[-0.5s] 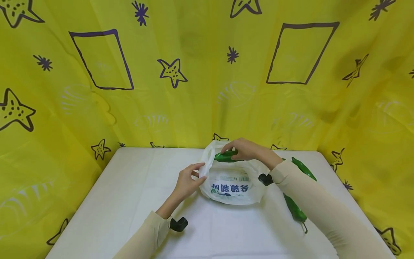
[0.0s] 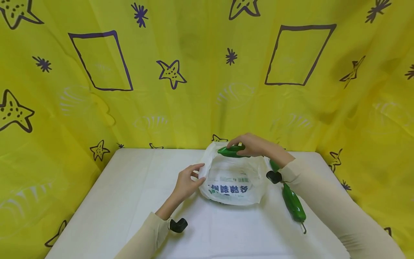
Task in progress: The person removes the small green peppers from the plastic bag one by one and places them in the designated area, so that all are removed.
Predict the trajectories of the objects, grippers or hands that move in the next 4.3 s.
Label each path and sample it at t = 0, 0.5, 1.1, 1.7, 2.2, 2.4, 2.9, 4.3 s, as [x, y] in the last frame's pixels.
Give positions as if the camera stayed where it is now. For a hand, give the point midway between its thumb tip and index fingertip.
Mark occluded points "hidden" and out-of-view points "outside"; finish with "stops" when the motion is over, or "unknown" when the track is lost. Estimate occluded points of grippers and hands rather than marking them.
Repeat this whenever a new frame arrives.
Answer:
green pepper: [233, 152] [239, 149] [250, 151] [267, 158] [286, 167] [291, 171] [301, 184] [312, 207]
right hand: [235, 152] [240, 149] [251, 150] [270, 158] [289, 167] [294, 171] [305, 183] [313, 203]

